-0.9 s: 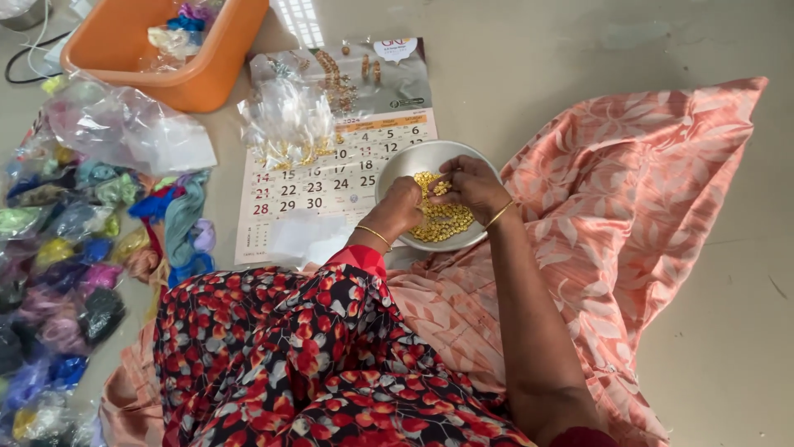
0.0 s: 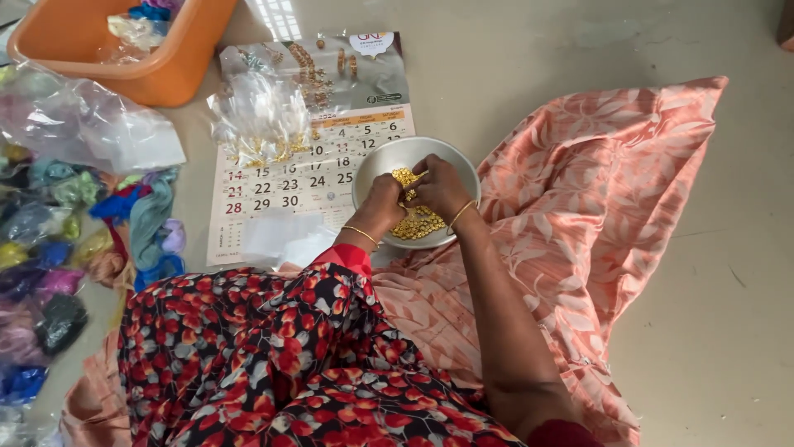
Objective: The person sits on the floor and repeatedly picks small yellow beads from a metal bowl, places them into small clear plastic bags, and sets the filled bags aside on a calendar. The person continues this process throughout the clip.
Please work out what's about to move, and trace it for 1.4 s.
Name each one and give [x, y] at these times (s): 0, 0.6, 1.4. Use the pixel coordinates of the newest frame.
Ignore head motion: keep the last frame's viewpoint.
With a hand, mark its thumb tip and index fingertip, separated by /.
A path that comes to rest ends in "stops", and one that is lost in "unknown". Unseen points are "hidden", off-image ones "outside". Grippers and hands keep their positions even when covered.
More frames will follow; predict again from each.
right hand: [411, 191]/[414, 175] [420, 213]/[419, 190] [408, 197]/[407, 198]

